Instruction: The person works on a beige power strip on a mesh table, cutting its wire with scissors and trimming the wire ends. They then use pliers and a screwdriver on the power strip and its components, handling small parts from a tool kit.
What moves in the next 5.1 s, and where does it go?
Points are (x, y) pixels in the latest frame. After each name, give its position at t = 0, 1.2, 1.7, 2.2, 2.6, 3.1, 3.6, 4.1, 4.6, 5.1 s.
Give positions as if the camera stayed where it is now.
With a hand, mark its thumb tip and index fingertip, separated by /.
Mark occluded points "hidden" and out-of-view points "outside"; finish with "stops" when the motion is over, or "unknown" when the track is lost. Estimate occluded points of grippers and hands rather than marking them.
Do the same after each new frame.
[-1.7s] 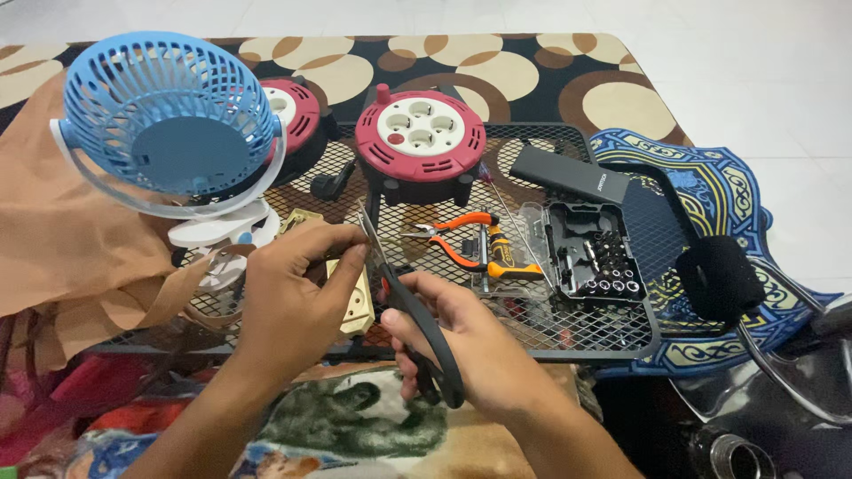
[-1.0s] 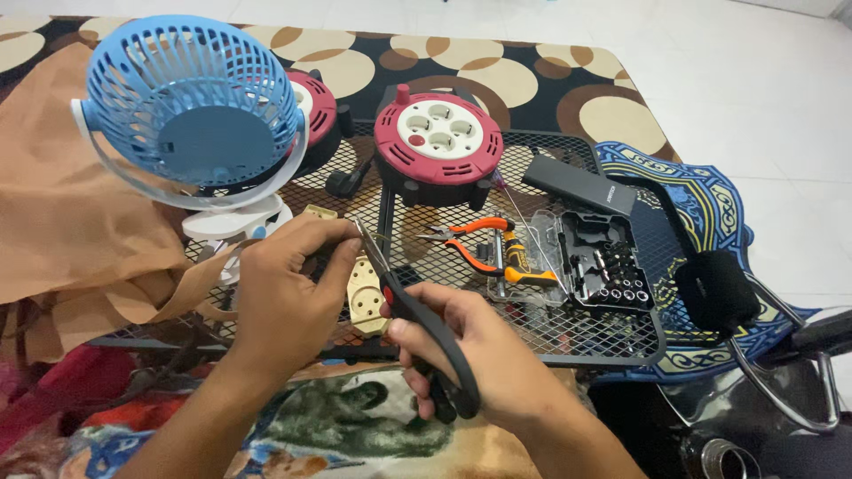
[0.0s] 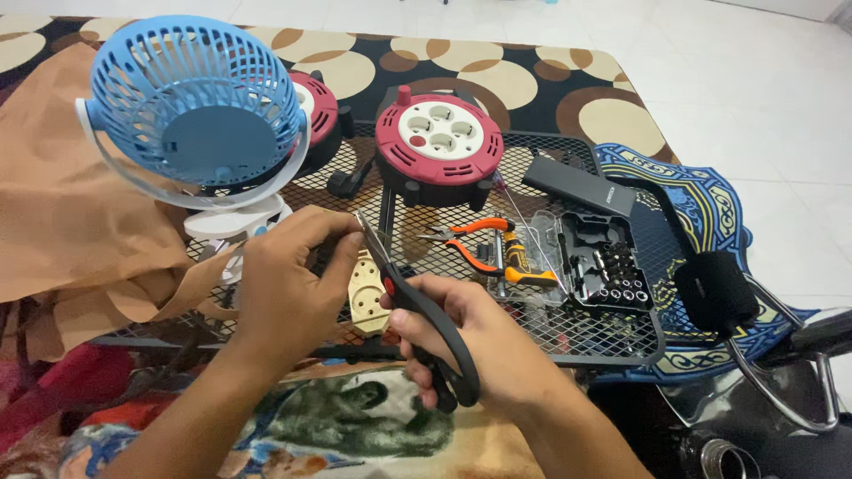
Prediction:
black-handled scissors: (405, 297) (369, 326) (449, 322) (487, 357) (447, 347) (440, 317) (406, 310) (413, 298) (430, 316) (460, 333)
dark power cord with exposed wires: (319, 258) (281, 271) (259, 266) (305, 270) (357, 282) (361, 264) (339, 245) (339, 252) (344, 255) (362, 272)
left hand: (357, 238)/(353, 227) (315, 249)/(312, 242) (303, 240)/(301, 239) (349, 234)/(343, 236) (393, 246)/(381, 244) (396, 237)/(385, 230) (368, 226)/(358, 219) (372, 223)/(368, 211) (377, 222)/(373, 218) (402, 235)/(396, 226)
right hand: (392, 317)/(391, 320) (352, 350)/(351, 350) (440, 356)/(454, 307) (473, 402)/(459, 349) (426, 385)/(420, 345) (422, 340)/(405, 313) (385, 328)/(370, 306) (392, 316)/(374, 302) (412, 348)/(395, 323) (442, 366)/(426, 337)

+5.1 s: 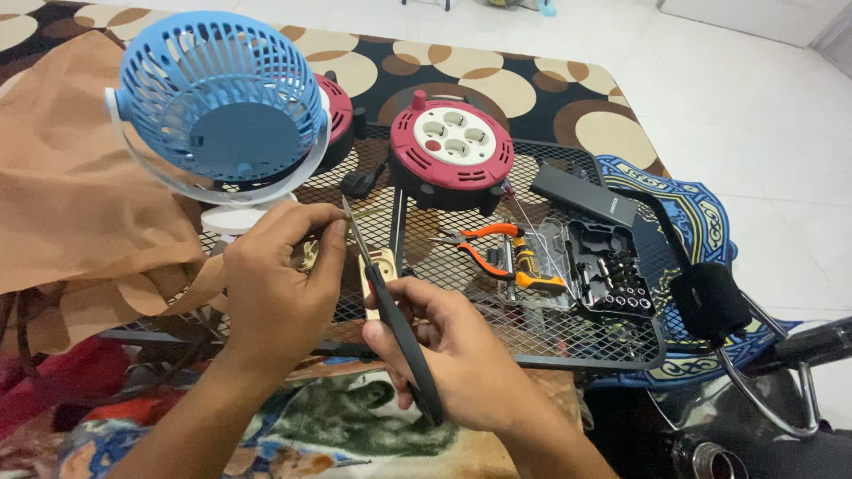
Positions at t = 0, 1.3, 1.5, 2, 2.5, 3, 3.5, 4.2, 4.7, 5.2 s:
black-handled scissors: (386, 306) (446, 340) (434, 367) (400, 338) (412, 324) (422, 322) (430, 329) (449, 348) (451, 360) (427, 329)
dark power cord with exposed wires: (307, 253) (358, 274) (311, 244) (310, 255) (327, 262) (342, 272) (349, 276) (351, 269) (340, 271) (347, 279)
left hand: (342, 225)/(338, 217) (394, 249)/(385, 246) (348, 216)/(341, 213) (350, 235)/(342, 234) (363, 247)/(354, 241) (380, 256)/(375, 244) (380, 259)/(378, 246) (382, 249)/(377, 241) (375, 246)/(366, 244) (380, 257)/(371, 253)
right hand: (365, 329)/(360, 309) (421, 369)/(408, 353) (412, 400)/(402, 377) (375, 380)/(371, 350) (383, 359)/(382, 340) (397, 342)/(388, 329) (404, 362)/(401, 350) (425, 378)/(421, 358) (420, 398)/(419, 365) (387, 357)/(388, 339)

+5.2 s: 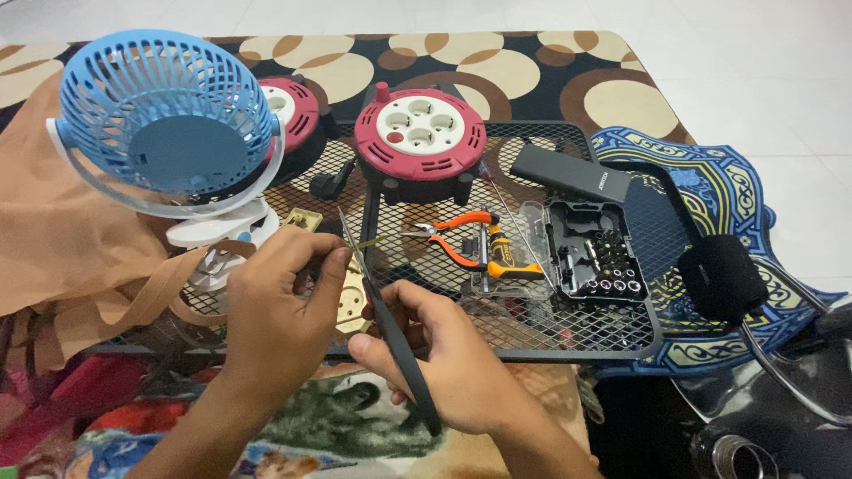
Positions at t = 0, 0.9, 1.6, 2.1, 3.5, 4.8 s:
black-handled scissors: (383, 317) (391, 312) (403, 319) (433, 333) (455, 343) (455, 343)
dark power cord with exposed wires: (313, 274) (320, 275) (324, 281) (301, 264) (373, 271) (368, 274)
left hand: (344, 251)/(337, 248) (349, 257)/(344, 250) (354, 262)/(351, 253) (330, 233)/(323, 230) (373, 283)/(372, 283) (370, 295)/(377, 277)
right hand: (352, 346)/(361, 329) (360, 341)/(372, 330) (377, 352)/(388, 335) (410, 364)/(424, 328) (393, 258)/(393, 254) (372, 276)/(361, 283)

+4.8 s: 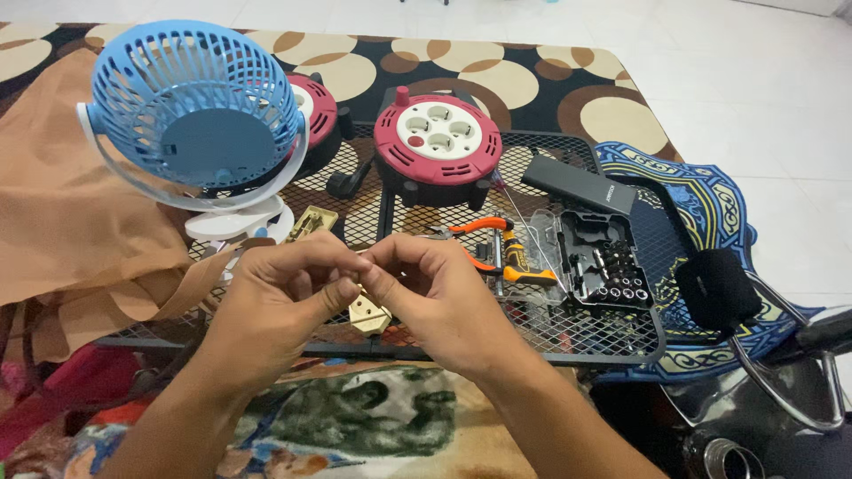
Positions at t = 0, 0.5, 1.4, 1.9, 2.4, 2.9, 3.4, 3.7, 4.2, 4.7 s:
black-handled scissors: (438, 337) (438, 337) (438, 337) (438, 301) (481, 315) (445, 337) (445, 321) (446, 320) (442, 320) (432, 324)
dark power cord with exposed wires: (357, 270) (369, 272) (360, 273) (338, 257) (345, 248) (363, 260) (377, 273) (379, 274) (373, 274) (359, 268)
left hand: (357, 291)/(365, 273) (363, 282)/(369, 265) (351, 284)/(358, 281) (335, 261)/(336, 264) (350, 252)/(349, 248) (377, 259)/(371, 255) (398, 275)/(398, 261) (397, 275)/(398, 263) (394, 274)/(397, 257) (378, 266)/(375, 253)
right hand: (361, 272)/(349, 278) (385, 268)/(379, 267) (374, 275)/(369, 267) (454, 346)/(455, 295) (487, 338)/(480, 294) (442, 377)/(423, 351) (427, 346)/(408, 335) (427, 345)/(407, 338) (425, 337)/(403, 345) (419, 336)/(397, 351)

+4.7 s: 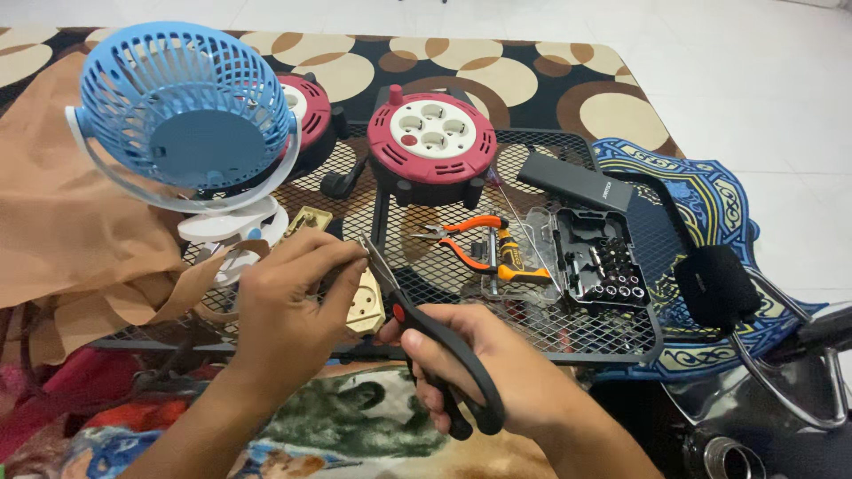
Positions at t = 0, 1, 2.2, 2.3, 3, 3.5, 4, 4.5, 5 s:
black-handled scissors: (414, 321) (401, 319) (442, 351) (449, 331) (422, 292) stops
orange-handled needle-nose pliers: (458, 238) (458, 238) (458, 238) (458, 238) (458, 238) (458, 238) (458, 238) (448, 222) (458, 248)
dark power cord with exposed wires: (343, 266) (330, 264) (283, 239) (268, 235) (342, 255) (346, 256) (355, 258) (354, 253) (364, 245)
left hand: (362, 264)/(359, 251) (347, 260)/(344, 246) (318, 219)/(311, 213) (303, 216)/(297, 212) (335, 262)/(335, 257) (340, 264)/(345, 250) (351, 248)/(353, 251) (350, 250)/(357, 251) (358, 254)/(365, 256)
right hand: (401, 333)/(382, 347) (401, 330)/(382, 350) (425, 369)/(413, 370) (426, 359)/(433, 338) (368, 276)/(378, 245) (352, 269)/(366, 260) (434, 233)/(444, 220) (452, 236)/(461, 226) (463, 245)/(435, 254)

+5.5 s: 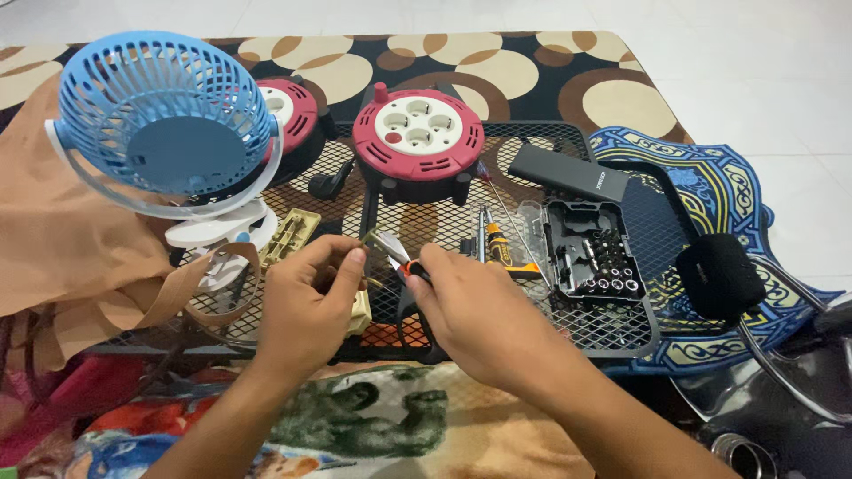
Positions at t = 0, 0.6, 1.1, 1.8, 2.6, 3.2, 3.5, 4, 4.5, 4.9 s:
orange-handled needle-nose pliers: (410, 269) (394, 268) (357, 260) (297, 296) (352, 261) (384, 269) (386, 264) (385, 259) (379, 255) (375, 258)
dark power cord with exposed wires: (363, 246) (363, 252) (358, 246) (332, 256) (341, 248) (350, 246) stops
left hand: (362, 256)/(366, 257) (363, 259)/(371, 262) (356, 256)/(369, 282) (318, 254)/(336, 285) (333, 255)/(356, 270) (342, 263)/(359, 276) (337, 258)/(358, 268) (338, 251)/(362, 258) (344, 251)/(366, 260) (337, 254)/(361, 263)
right hand: (410, 283)/(431, 276) (397, 284)/(420, 271) (381, 269)/(400, 285) (379, 267)/(354, 317) (389, 264)/(398, 289) (379, 278)/(390, 290) (376, 272)/(391, 284) (379, 263)/(391, 270) stops

